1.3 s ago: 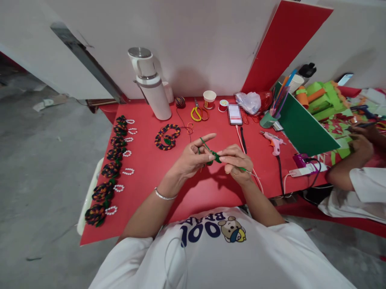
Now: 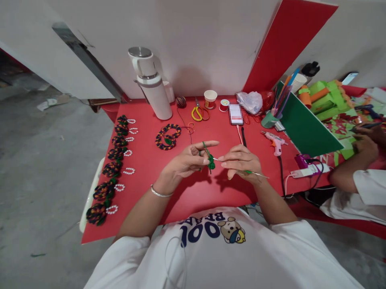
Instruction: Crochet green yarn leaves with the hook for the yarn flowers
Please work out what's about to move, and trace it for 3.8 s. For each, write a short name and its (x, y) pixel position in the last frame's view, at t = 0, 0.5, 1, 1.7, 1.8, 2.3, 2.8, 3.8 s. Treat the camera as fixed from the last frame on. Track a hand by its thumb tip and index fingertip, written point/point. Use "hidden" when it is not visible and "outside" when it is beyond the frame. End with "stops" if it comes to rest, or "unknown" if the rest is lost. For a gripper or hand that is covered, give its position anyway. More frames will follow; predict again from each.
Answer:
green-handled crochet hook: (244, 171) (241, 162) (236, 167) (239, 157) (237, 160) (242, 150) (245, 150) (228, 175)
green crocheted leaf piece: (211, 161) (220, 160) (218, 158) (220, 157) (221, 154) (220, 157) (219, 158) (216, 153)
left hand: (211, 162)/(218, 145) (220, 161)/(222, 140) (224, 157)/(220, 138) (218, 158)/(216, 139) (219, 155)/(214, 136) (216, 156)/(214, 138) (215, 154)/(215, 145) (218, 152)/(215, 136)
right hand: (225, 178)/(221, 166) (230, 165)/(219, 160) (223, 164)/(218, 156) (228, 157)/(219, 154) (226, 157)/(219, 151) (234, 150)/(225, 152) (234, 151)/(226, 156) (216, 165)/(214, 158)

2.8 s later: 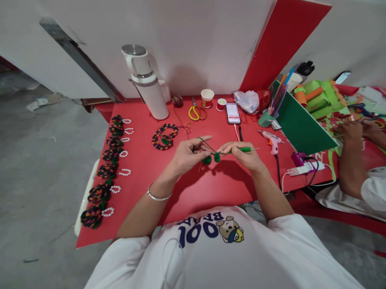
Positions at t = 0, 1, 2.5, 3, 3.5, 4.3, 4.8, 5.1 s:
green-handled crochet hook: (242, 149) (225, 174) (232, 169) (237, 172) (245, 166) (235, 164) (236, 160) (238, 158)
green crocheted leaf piece: (217, 157) (213, 152) (214, 157) (212, 162) (209, 165) (218, 162) (216, 161) (214, 162)
left hand: (212, 153)/(213, 145) (215, 152)/(212, 135) (219, 154)/(213, 135) (212, 160)/(213, 141) (210, 164)/(215, 151) (218, 161)/(217, 142) (214, 159)/(214, 145) (210, 158)/(212, 146)
right hand: (231, 150)/(224, 155) (213, 165)/(211, 158) (216, 164)/(212, 156) (220, 173)/(216, 163) (229, 174)/(221, 166) (223, 163)/(214, 158) (225, 158)/(216, 156) (228, 157)/(219, 158)

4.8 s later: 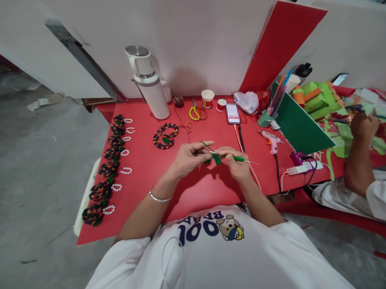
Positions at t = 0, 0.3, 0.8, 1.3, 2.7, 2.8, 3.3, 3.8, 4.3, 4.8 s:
green-handled crochet hook: (236, 158) (238, 156) (240, 156) (240, 158) (232, 165) (234, 162) (241, 157) (243, 162) (238, 168) (227, 174)
left hand: (214, 157)/(215, 143) (211, 156)/(213, 144) (212, 153)/(212, 144) (212, 153)/(212, 143) (213, 153)/(211, 140) (212, 154)/(210, 141) (212, 157)/(212, 144) (216, 155)/(213, 141) (215, 152)/(209, 137) (215, 152)/(206, 134)
right hand: (225, 156)/(217, 154) (228, 155)/(219, 156) (229, 155)/(219, 157) (229, 157)/(218, 158) (216, 165)/(213, 156) (217, 165)/(212, 158) (226, 160)/(219, 160) (228, 162)/(222, 158) (224, 166)/(217, 161) (212, 168)/(212, 159)

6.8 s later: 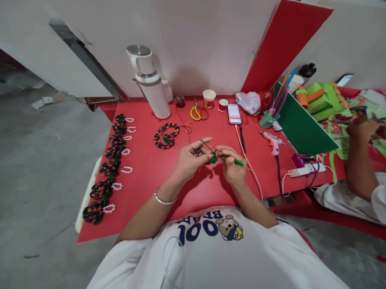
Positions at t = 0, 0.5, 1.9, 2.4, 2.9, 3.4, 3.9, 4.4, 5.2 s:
green-handled crochet hook: (236, 161) (241, 157) (235, 169) (233, 166) (241, 159) (245, 156) (238, 155) (234, 157) (233, 157)
left hand: (216, 155)/(213, 139) (212, 154)/(211, 140) (212, 151)/(208, 140) (209, 155)/(209, 141) (209, 157)/(211, 143) (210, 160)/(215, 147) (213, 161)/(217, 147) (218, 159)/(215, 140) (217, 163)/(212, 140)
right hand: (227, 159)/(219, 153) (231, 157)/(222, 158) (220, 166)/(214, 160) (216, 168)/(211, 161) (224, 165)/(216, 161) (229, 161)/(222, 162) (230, 157)/(219, 160) (222, 157)/(214, 154) (224, 156)/(215, 155)

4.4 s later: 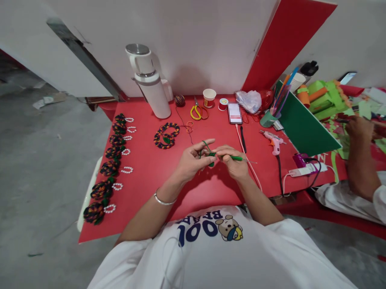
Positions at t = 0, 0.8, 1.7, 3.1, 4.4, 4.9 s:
green-handled crochet hook: (234, 157) (233, 158) (228, 165) (237, 146) (241, 154) (235, 160)
left hand: (218, 159)/(216, 140) (217, 163)/(212, 140) (212, 157)/(206, 139) (209, 155)/(207, 142) (207, 162)/(210, 148) (212, 160)/(211, 143)
right hand: (222, 158)/(214, 155) (224, 156)/(215, 155) (213, 160)/(211, 155) (227, 149)/(220, 157) (233, 154)/(226, 162) (227, 160)/(217, 160)

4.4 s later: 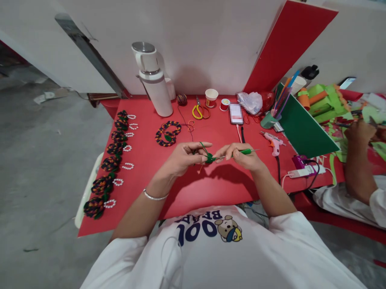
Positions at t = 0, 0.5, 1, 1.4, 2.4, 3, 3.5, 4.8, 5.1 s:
green-handled crochet hook: (242, 152) (235, 158) (229, 168) (225, 168) (230, 170) (234, 155) (233, 150) (234, 144) (232, 140)
green crocheted leaf piece: (209, 158) (210, 158) (209, 156) (208, 155) (206, 158) (198, 152) stops
left hand: (209, 159)/(211, 146) (214, 158)/(212, 141) (216, 153)/(210, 135) (210, 148)/(207, 135) (209, 155)/(212, 141) (203, 149)/(205, 137) (201, 149)/(205, 138) (201, 151)/(207, 138) (202, 148)/(206, 136)
right hand: (234, 152)/(227, 160) (228, 158)/(218, 158) (214, 163)/(211, 158) (212, 165)/(208, 156) (210, 165)/(209, 158) (216, 162)/(210, 155) (216, 157)/(210, 152) (218, 146)/(212, 148) (221, 137)/(214, 141)

